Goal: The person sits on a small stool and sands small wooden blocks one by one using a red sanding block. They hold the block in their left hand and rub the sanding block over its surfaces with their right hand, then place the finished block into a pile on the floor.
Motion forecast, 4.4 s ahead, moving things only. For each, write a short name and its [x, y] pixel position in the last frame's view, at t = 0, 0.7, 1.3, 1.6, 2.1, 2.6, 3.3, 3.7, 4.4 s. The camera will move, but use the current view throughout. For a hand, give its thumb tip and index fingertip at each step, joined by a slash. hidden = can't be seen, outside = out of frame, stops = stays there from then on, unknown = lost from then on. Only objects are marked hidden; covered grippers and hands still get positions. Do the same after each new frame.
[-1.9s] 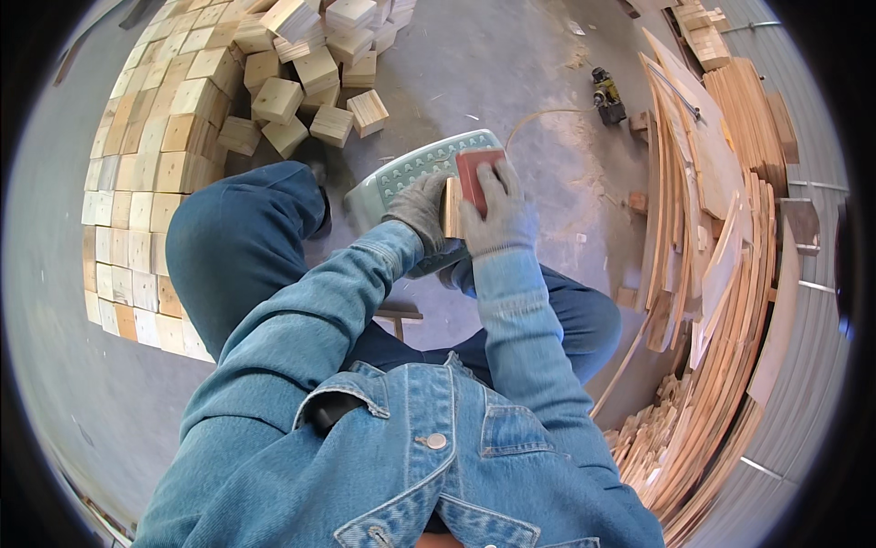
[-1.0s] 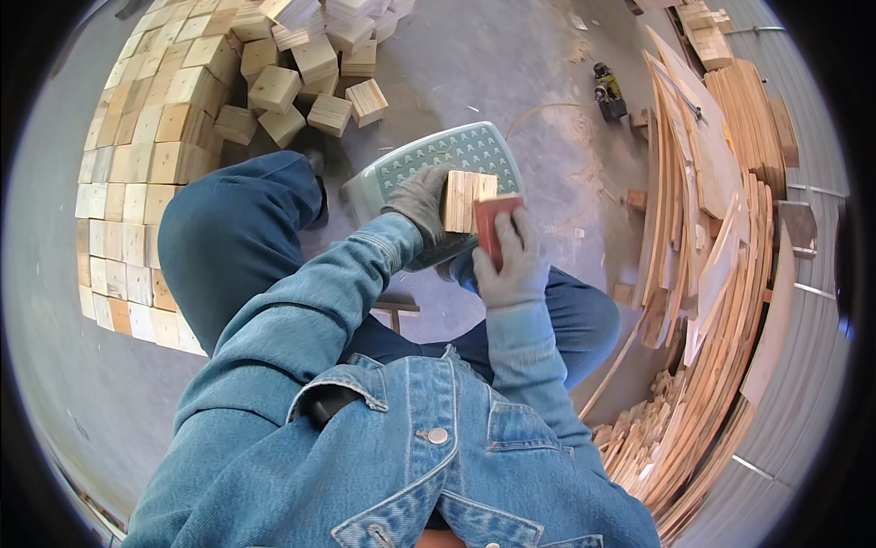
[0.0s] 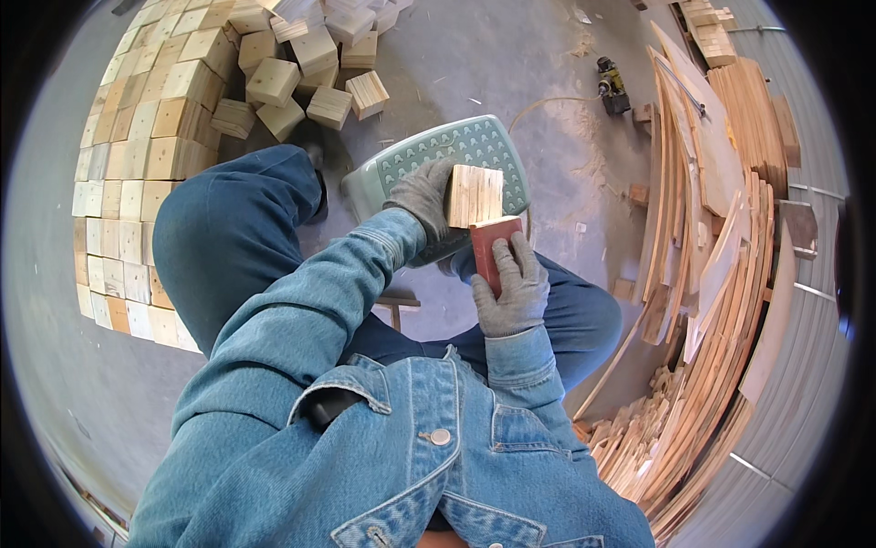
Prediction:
red sanding block: [498, 252] [502, 243] [507, 142] [499, 244] [502, 141] [492, 234] [473, 238] [481, 154] [478, 206]
right hand: [480, 281]/[501, 241] [481, 269]/[503, 230] [494, 168]/[513, 135] [482, 270]/[502, 231] [491, 166]/[509, 133] [475, 262]/[493, 220] [461, 271]/[473, 228] [468, 183]/[480, 146] [468, 233]/[480, 193]

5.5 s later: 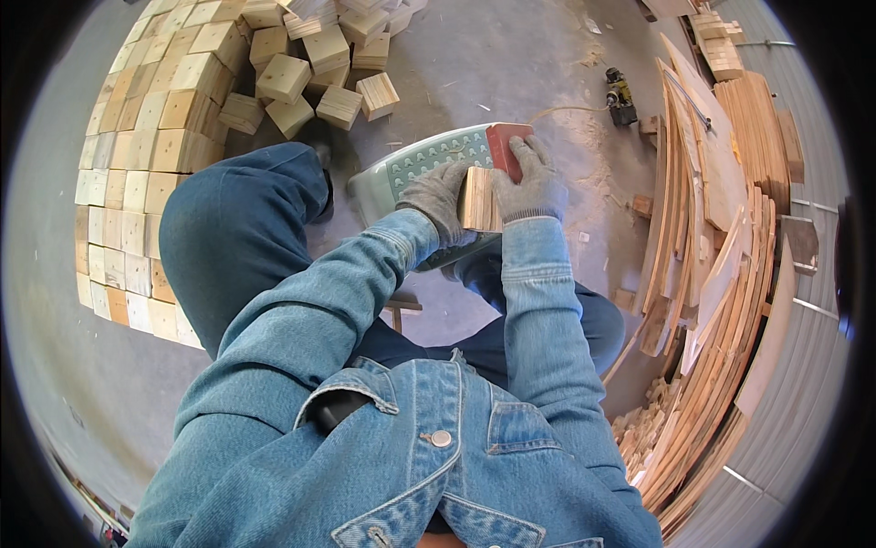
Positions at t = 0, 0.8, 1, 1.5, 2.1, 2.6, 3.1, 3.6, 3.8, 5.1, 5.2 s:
red sanding block: [511, 152] [506, 179] [508, 159] [497, 242] [511, 200] [518, 193] [523, 207] [520, 219] [514, 219] [520, 228] [503, 229]
left hand: [478, 232]/[469, 167] [477, 229]/[469, 170] [476, 228]/[470, 170] [476, 223]/[469, 172] [476, 230]/[471, 166] [479, 230]/[470, 167] [478, 231]/[470, 168] [485, 236]/[459, 163] [489, 240]/[465, 171] [475, 221]/[455, 145] [475, 217]/[459, 147]
right hand: [498, 178]/[513, 147] [492, 203]/[507, 168] [495, 186]/[512, 152] [484, 269]/[500, 233] [495, 225]/[513, 188] [505, 214]/[524, 180] [507, 217]/[535, 188] [513, 219]/[529, 202] [511, 214]/[520, 195] [499, 245]/[528, 215] [485, 253]/[512, 218]

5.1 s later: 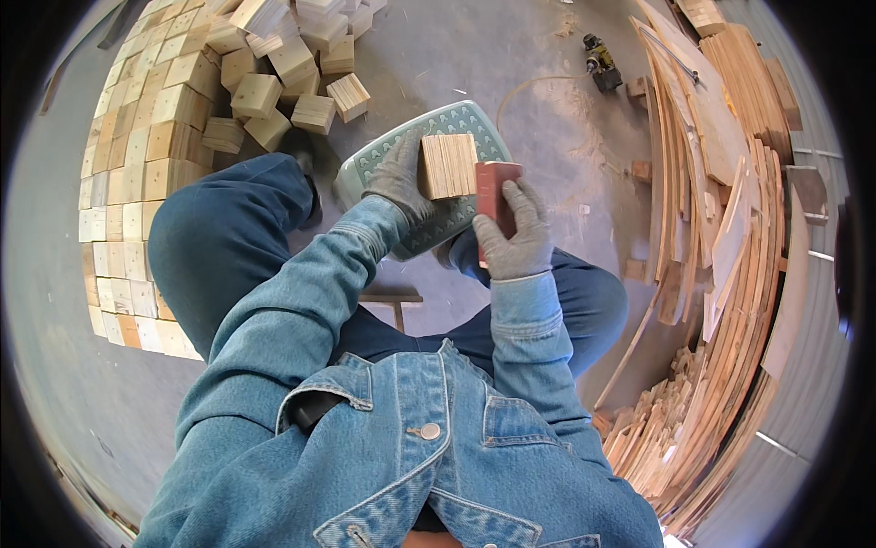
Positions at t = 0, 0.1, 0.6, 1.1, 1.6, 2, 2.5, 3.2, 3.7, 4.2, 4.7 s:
small wooden block: [449, 166] [451, 165] [449, 165] [457, 169] [449, 171] [461, 165] [447, 175] [447, 173] [467, 159] [449, 170] [468, 156]
red sanding block: [498, 203] [479, 206] [475, 122] [479, 219] [470, 148] [462, 211] [459, 152] [458, 129] [457, 194] [458, 135] [461, 185]
left hand: [452, 202]/[423, 130] [452, 198]/[426, 131] [450, 199]/[434, 140] [455, 196]/[441, 144] [453, 198]/[441, 143] [458, 202]/[441, 144] [456, 196]/[444, 142] stops
right hand: [479, 223]/[505, 187] [465, 233]/[487, 193] [462, 148]/[480, 114] [463, 248]/[478, 206] [455, 176]/[472, 137] [453, 243]/[463, 200] [441, 182]/[455, 141] [446, 155]/[461, 119] [446, 225]/[458, 181] [448, 162]/[462, 125] [446, 218]/[459, 173]

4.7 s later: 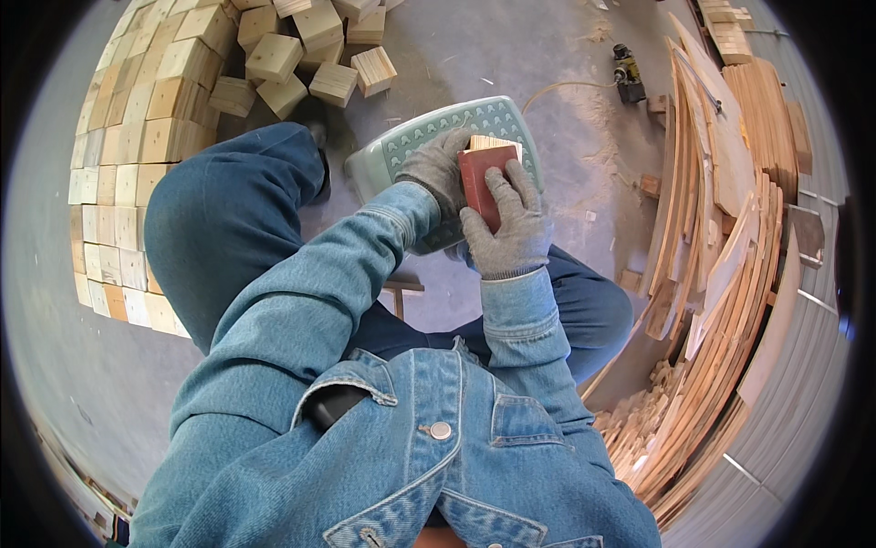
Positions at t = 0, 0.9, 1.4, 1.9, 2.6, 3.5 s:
small wooden block: [493, 151] [479, 141] [476, 163] [493, 150] [474, 165] [479, 166]
red sanding block: [490, 185] [487, 168] [500, 133] [489, 192] [498, 141] [505, 131]
right hand: [469, 216]/[490, 172] [473, 202]/[495, 160] [484, 157]/[505, 122] [471, 224]/[493, 182] [481, 168]/[501, 130] [487, 155]/[509, 123]

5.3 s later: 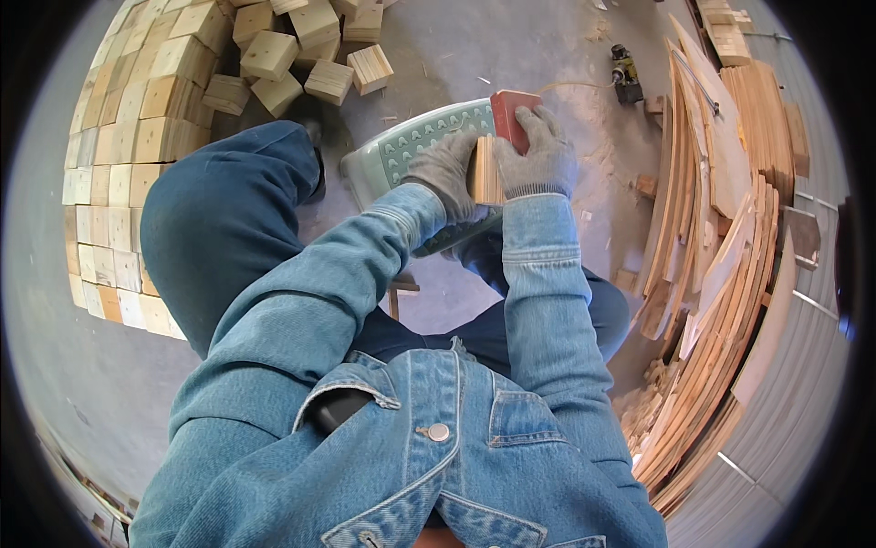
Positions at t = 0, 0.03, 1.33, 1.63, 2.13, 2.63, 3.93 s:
red sanding block: [516, 122] [515, 124] [514, 207] [510, 229] [534, 144] [515, 208] [533, 162]
right hand: [501, 149]/[520, 117] [501, 146]/[520, 115] [496, 233]/[520, 195] [492, 257]/[514, 218] [517, 163]/[540, 132] [498, 237]/[519, 200] [512, 184]/[539, 152]

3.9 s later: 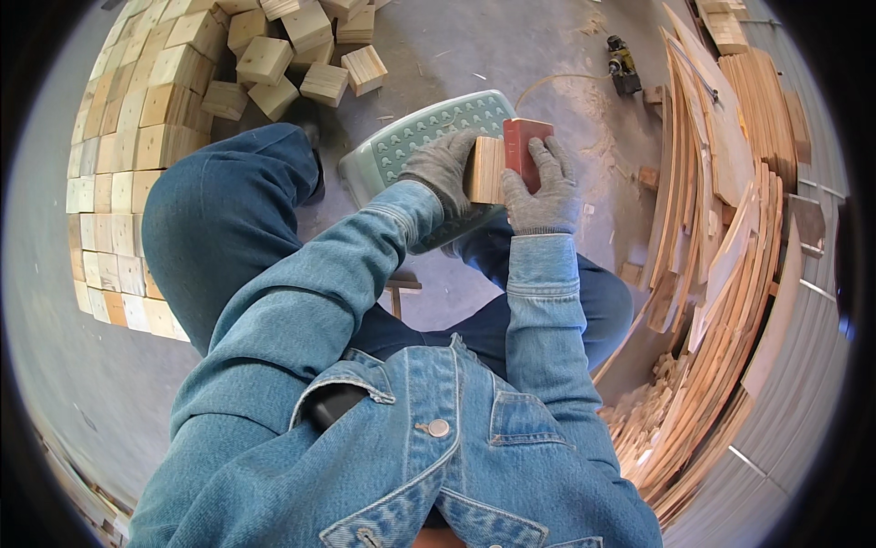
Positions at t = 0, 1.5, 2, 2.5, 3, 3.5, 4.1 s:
small wooden block: [491, 170] [491, 167] [489, 164] [487, 165] [488, 168] [493, 176] [482, 155]
red sanding block: [528, 153] [513, 196] [521, 163] [520, 156] [518, 160] [527, 171] [637, 230]
right hand: [507, 176]/[534, 143] [495, 226]/[518, 186] [506, 186]/[527, 151] [503, 177]/[525, 145] [501, 182]/[523, 147] [508, 184]/[538, 154] [646, 236]/[655, 208]

